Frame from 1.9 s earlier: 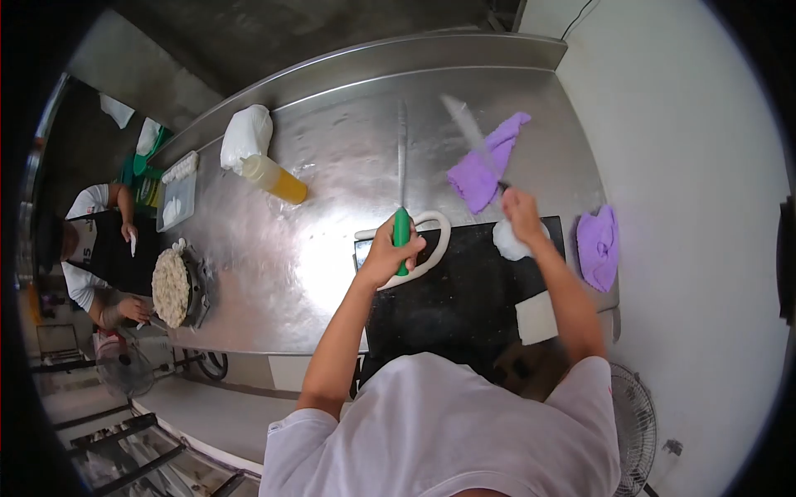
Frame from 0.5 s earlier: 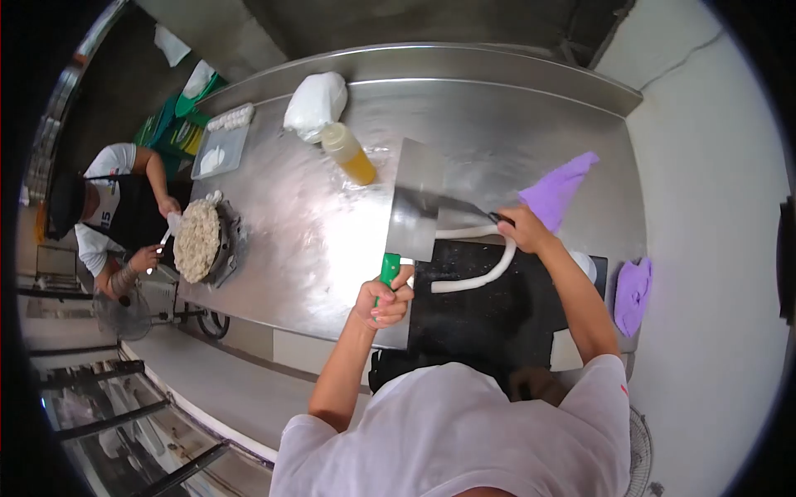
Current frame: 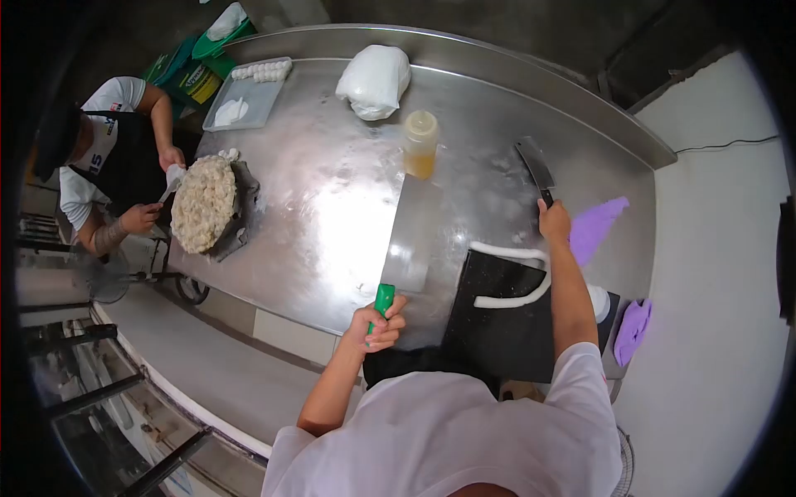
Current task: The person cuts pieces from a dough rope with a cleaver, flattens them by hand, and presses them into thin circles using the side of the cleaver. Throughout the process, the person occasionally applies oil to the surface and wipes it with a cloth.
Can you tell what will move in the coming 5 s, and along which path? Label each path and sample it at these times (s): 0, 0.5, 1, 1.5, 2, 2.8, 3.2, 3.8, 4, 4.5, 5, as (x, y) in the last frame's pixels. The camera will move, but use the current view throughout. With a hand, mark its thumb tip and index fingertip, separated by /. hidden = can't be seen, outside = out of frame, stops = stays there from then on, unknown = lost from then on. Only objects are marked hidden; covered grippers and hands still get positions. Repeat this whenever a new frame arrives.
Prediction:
green-handled cleaver: (408, 242) (371, 201) (372, 202) (368, 199) (380, 204) (374, 201) (375, 202) (341, 223) (331, 245) (468, 272) (581, 367)
oil squeeze bottle: (420, 143) (422, 141) (536, 276) (552, 410) (546, 402) (528, 415) (559, 412) (462, 171) (415, 140) stops
left hand: (379, 319)/(382, 310) (363, 255)/(354, 247) (356, 250)/(347, 237) (353, 241)/(347, 238) (362, 244)/(356, 247) (358, 241)/(352, 243) (357, 243)/(351, 244) (332, 279)/(331, 278) (326, 304)/(325, 300) (440, 329)/(445, 315) (520, 322)/(517, 278)
right hand: (538, 197)/(551, 204) (407, 152)/(442, 119) (508, 281)/(543, 257) (561, 400)/(564, 399) (561, 395)/(554, 392) (544, 407)/(538, 404) (558, 409)/(569, 404) (443, 176)/(480, 156) (396, 149)/(433, 126) (447, 312)/(457, 296) (561, 381)/(564, 376)

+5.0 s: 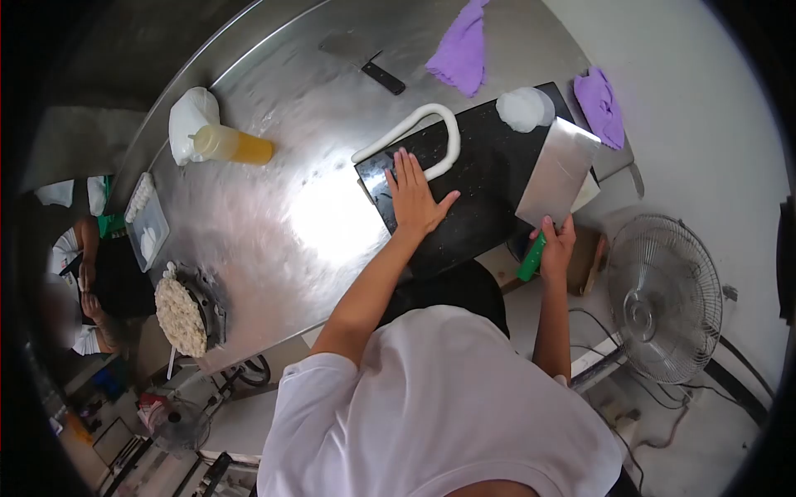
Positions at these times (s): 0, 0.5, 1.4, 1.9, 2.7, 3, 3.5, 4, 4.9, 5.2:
green-handled cleaver: (556, 181) (529, 212) (446, 211) (425, 199) (540, 308) (583, 270) (581, 189) (568, 238) (475, 236) (470, 236)
small dough piece: hidden hidden hidden (398, 184) (472, 242) hidden hidden hidden hidden hidden
left hand: (454, 186)/(412, 150) (465, 169)/(421, 126) (399, 191)/(398, 182) (407, 181)/(402, 174) (464, 230)/(478, 210) (511, 231)/(514, 190) (510, 246)/(512, 209) (517, 225)/(517, 197) (499, 242)/(516, 198) (494, 247)/(520, 204)
right hand: (544, 212)/(546, 203) (543, 240)/(543, 240) (464, 248)/(474, 238) (439, 237)/(448, 231) (522, 329)/(524, 332) (569, 289)/(558, 293) (580, 202)/(575, 216) (559, 253)/(550, 270) (470, 268)/(493, 256) (460, 270)/(484, 256)

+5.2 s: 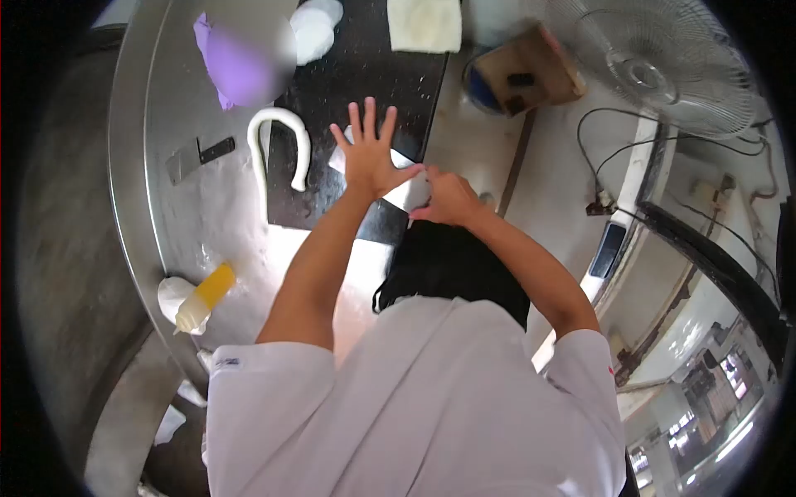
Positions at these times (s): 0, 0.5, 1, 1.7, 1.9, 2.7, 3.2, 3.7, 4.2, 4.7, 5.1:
green-handled cleaver: (388, 174) (390, 175) (401, 185) (395, 131) (404, 165) (404, 150) (411, 136) (414, 121) (403, 145) (430, 80) (470, 207)
left hand: (421, 158)/(394, 100) (425, 165)/(415, 99) (436, 183)/(437, 119) (426, 120)/(398, 64) (438, 149)/(414, 88) (438, 137)/(407, 78) (440, 120)/(405, 66) (446, 108)/(409, 54) (431, 133)/(429, 75) (399, 140)/(429, 112) (396, 146)/(406, 144)
right hand: (413, 209)/(425, 171) (410, 204)/(427, 163) (415, 216)/(439, 181) (429, 168)/(436, 124) (438, 194)/(443, 153) (445, 184)/(444, 140) (454, 168)/(444, 123) (456, 158)/(445, 114) (433, 180)/(438, 136) (435, 127)/(447, 107) (483, 243)/(493, 224)

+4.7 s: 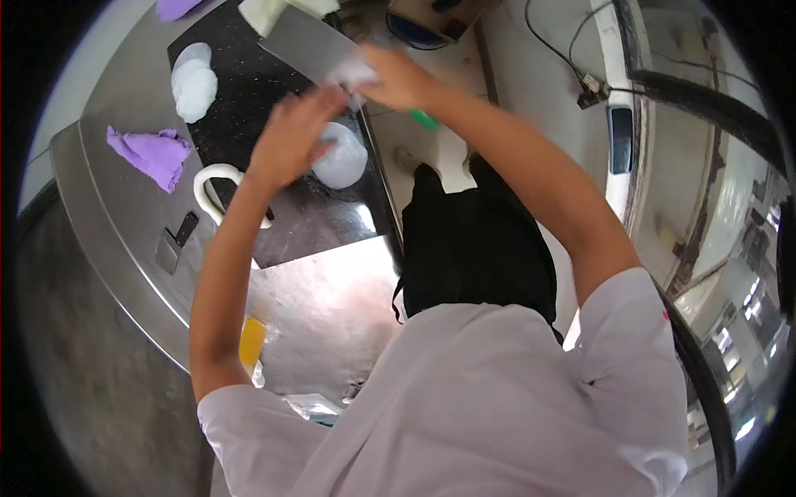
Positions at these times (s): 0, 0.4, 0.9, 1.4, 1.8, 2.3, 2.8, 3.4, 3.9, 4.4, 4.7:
green-handled cleaver: (321, 53) (443, 158) (355, 181) (324, 127) (297, 111) (265, 203) (319, 162) (364, 56) outside outside (414, 66)
dough rope: (204, 175) (204, 175) (204, 175) (204, 175) (204, 175) (198, 197) (202, 183) stops
small dough piece: (338, 157) (333, 166) (327, 187) (201, 84) (196, 102) stops
small dough piece: hidden hidden hidden hidden hidden (257, 228) (286, 218) (335, 178) stops
left hand: (325, 131)/(335, 87) (326, 138)/(334, 130) (307, 180)/(310, 172) (196, 100)/(183, 93) (195, 201)/(186, 194) (259, 232)/(247, 230) (287, 218)/(277, 220) (318, 158)/(298, 143) (350, 122)/(295, 115) (349, 123)/(306, 112) (293, 105)/(255, 102)
right hand: (354, 96)/(356, 69) (475, 191)/(478, 164) (392, 196)/(388, 166) (371, 122)/(366, 98) (342, 95)/(331, 77) (299, 182)/(289, 168) (364, 179)/(358, 152) (417, 78)/(413, 58) outside (334, 1)/(361, 12) (425, 85)/(445, 99)

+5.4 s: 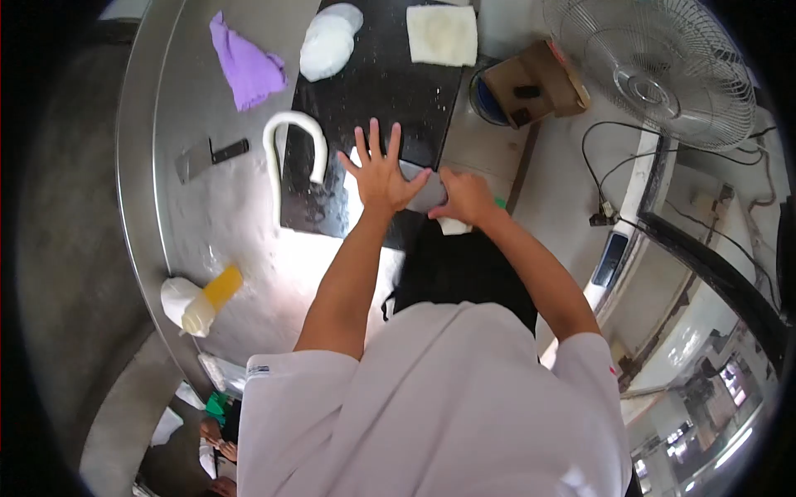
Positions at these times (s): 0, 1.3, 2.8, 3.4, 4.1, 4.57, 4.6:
green-handled cleaver: (404, 185) (401, 157) (419, 161) (417, 144) (420, 132) (420, 148) (416, 158)
left hand: (425, 164)/(393, 119) (433, 157)/(438, 101) (449, 156)/(443, 101) (442, 135)/(425, 81) (443, 121)/(423, 69) (440, 137)/(438, 83) (435, 147)/(437, 94)
right hand: (432, 212)/(443, 178) (421, 209)/(442, 169) (449, 201)/(455, 159) (459, 182)/(454, 136) (465, 168)/(455, 123) (451, 180)/(453, 140) (449, 189)/(452, 150)

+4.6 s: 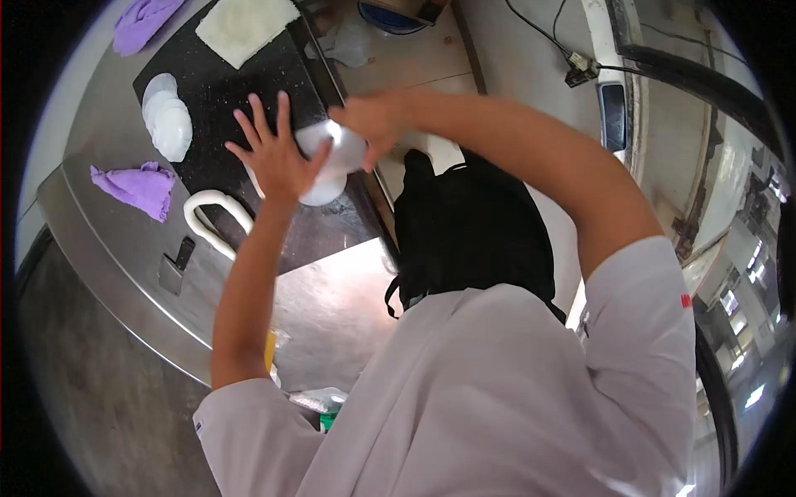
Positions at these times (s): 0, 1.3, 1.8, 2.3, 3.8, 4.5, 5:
green-handled cleaver: (311, 154) (426, 166) (329, 177) (309, 161) (347, 120) outside outside
small dough piece: (322, 189) (321, 184) (318, 195) (184, 128) (174, 142) stops
left hand: (326, 124)/(279, 79) (301, 160)/(310, 153) (294, 214)/(297, 188) (174, 155)/(157, 144) (314, 185)/(304, 180) (321, 114)/(259, 117) (336, 119)/(286, 121)
right hand: (368, 157)/(343, 115) (466, 195)/(467, 167) (363, 189)/(354, 156) (354, 153)/(353, 124) (385, 151)/(386, 130) (277, 2)/(281, 11) (253, 5)/outside

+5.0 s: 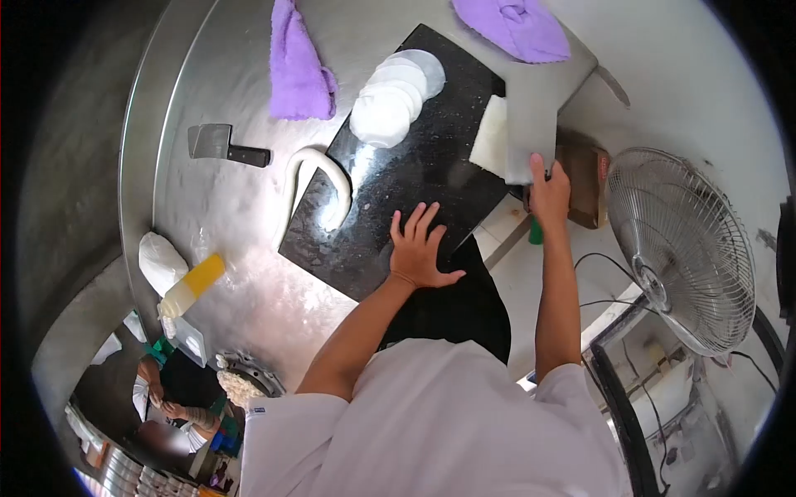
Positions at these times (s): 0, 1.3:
green-handled cleaver: (531, 129) (416, 266)
left hand: (462, 266)/(441, 225) (439, 262)/(438, 214)
right hand: (528, 155)/(532, 170) (428, 299)/(449, 272)

